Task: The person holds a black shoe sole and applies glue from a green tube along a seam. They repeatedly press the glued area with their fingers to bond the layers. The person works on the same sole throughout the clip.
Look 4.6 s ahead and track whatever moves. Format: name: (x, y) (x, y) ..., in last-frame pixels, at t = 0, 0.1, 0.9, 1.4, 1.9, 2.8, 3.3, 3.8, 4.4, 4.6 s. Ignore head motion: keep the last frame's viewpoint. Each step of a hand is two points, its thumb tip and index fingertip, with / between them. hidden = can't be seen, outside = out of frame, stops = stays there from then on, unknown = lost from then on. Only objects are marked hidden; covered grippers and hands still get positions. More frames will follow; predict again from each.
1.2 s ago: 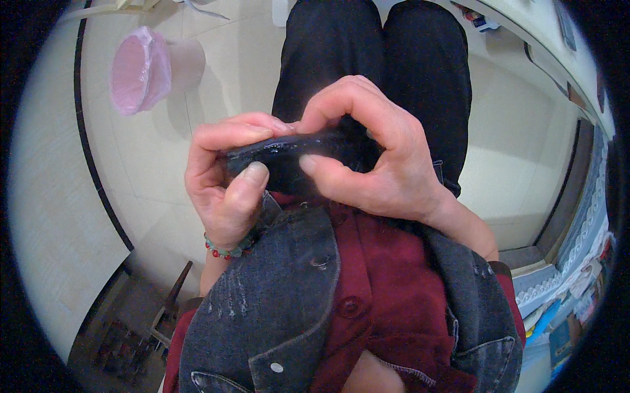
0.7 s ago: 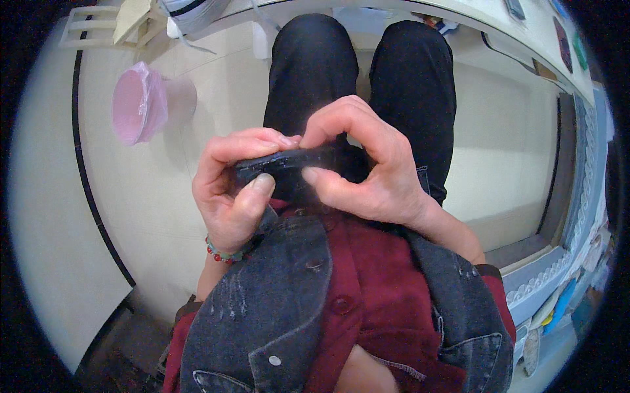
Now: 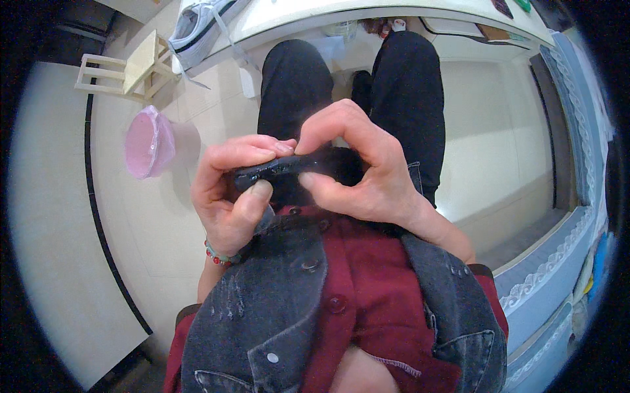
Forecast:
black shoe sole: (293, 175) (298, 183) (249, 210) (274, 181) (277, 197) (253, 212) (263, 206) (257, 214) (228, 229) (230, 232)
left hand: (263, 191)/(259, 157) (267, 196)/(260, 165) (226, 221)/(211, 199) (246, 196)/(240, 169) (255, 209)/(245, 183) (243, 229)/(226, 208) (246, 225)/(239, 196) (248, 226)/(236, 206) (215, 248)/(206, 216) (218, 248)/(211, 216)
right hand: (310, 176)/(308, 150) (313, 185)/(311, 158) (265, 215)/(260, 191) (289, 189)/(288, 157) (298, 196)/(289, 173) (280, 210)/(262, 193) (286, 206)/(269, 188) (271, 217)/(256, 199) (249, 225)/(222, 219) (250, 224)/(225, 218)

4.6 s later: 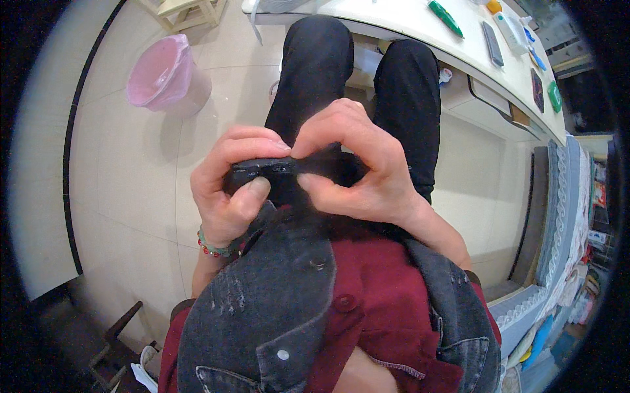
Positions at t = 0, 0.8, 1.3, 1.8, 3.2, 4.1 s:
black shoe sole: (289, 174) (293, 171) (294, 171) (296, 176) (278, 173) (273, 172)
left hand: (258, 189)/(275, 149) (270, 189)/(276, 147) (269, 185)/(275, 149) (253, 189)/(262, 154) (220, 177)/(223, 139) (244, 185)/(245, 143)
right hand: (312, 174)/(303, 155) (314, 173)/(305, 151) (314, 174)/(303, 151) (315, 185)/(313, 143) (316, 168)/(299, 143) (293, 180)/(280, 135)

